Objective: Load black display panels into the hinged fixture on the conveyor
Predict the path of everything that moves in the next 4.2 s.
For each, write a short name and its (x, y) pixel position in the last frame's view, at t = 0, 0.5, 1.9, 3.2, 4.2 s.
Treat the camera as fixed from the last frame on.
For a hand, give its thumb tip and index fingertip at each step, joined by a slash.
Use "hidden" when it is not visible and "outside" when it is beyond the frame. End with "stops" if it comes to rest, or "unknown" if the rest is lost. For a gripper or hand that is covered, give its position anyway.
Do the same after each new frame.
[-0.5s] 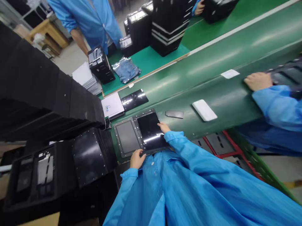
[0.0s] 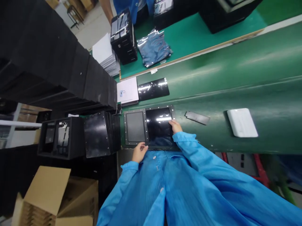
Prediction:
black hinged fixture: (148, 128) (148, 128) (149, 132) (150, 131) (156, 128)
glossy black display panel: (159, 127) (159, 125) (173, 120) (169, 124) (154, 122)
left hand: (146, 147)/(145, 144) (146, 152)/(147, 149) (150, 136)/(145, 126) (161, 142)/(166, 142) (156, 143)/(154, 133)
right hand: (167, 121)/(165, 120) (168, 119)/(168, 117) (174, 134)/(177, 132) (165, 113)/(158, 110) (159, 130)/(158, 125)

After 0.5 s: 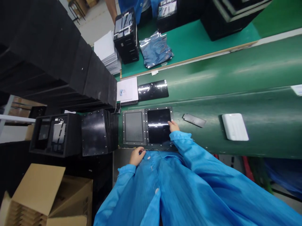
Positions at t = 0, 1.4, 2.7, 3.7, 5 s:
black hinged fixture: (147, 128) (148, 132) (148, 131) (155, 128) (143, 131)
glossy black display panel: (159, 126) (174, 121) (169, 125) (156, 122) (156, 122)
left hand: (145, 151)/(145, 149) (148, 136)/(144, 126) (159, 143)/(164, 142) (155, 143)/(153, 133) (124, 133)/(128, 132)
right hand: (167, 120)/(166, 118) (172, 135)/(175, 133) (165, 114)/(158, 111) (158, 130)/(157, 125) (150, 125)/(154, 119)

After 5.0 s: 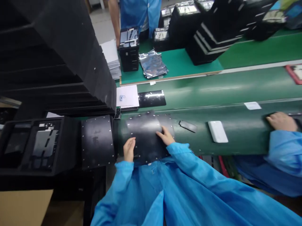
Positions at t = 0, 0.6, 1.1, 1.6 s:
black hinged fixture: (149, 138) (163, 133) (164, 132) (151, 136)
small flat dark pry tool: (188, 126) (184, 128) (179, 132) (189, 129)
left hand: (133, 140)/(134, 139) (179, 144)/(166, 130) (181, 146)/(167, 130) (139, 135)/(128, 128)
right hand: (154, 131)/(156, 125) (182, 131)/(182, 125) (180, 135)/(176, 130) (172, 133)/(169, 130)

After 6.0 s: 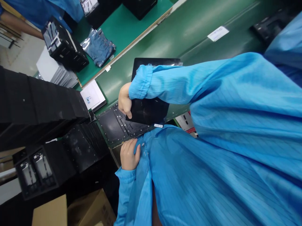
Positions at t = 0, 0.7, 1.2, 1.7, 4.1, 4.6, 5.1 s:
left hand: (138, 145)/(138, 140) (122, 146)/(124, 141) (124, 146)/(125, 141) (124, 145)/(124, 140) (134, 121)/(138, 118) (144, 131)/(146, 127) (108, 127)/(104, 128)

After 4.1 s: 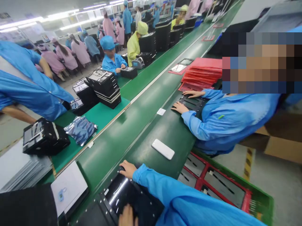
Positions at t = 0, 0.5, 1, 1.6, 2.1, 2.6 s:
black hinged fixture: (109, 210) (109, 210) (117, 222) (122, 216) (129, 203) (130, 202)
left hand: (129, 212)/(131, 203) outside/(147, 217) outside outside outside (127, 223)/(116, 223)
right hand: (119, 171)/(117, 165) (119, 183)/(112, 184) (139, 190)/(141, 178) (128, 206)/(129, 203) (138, 188)/(136, 183) (134, 195)/(135, 182)

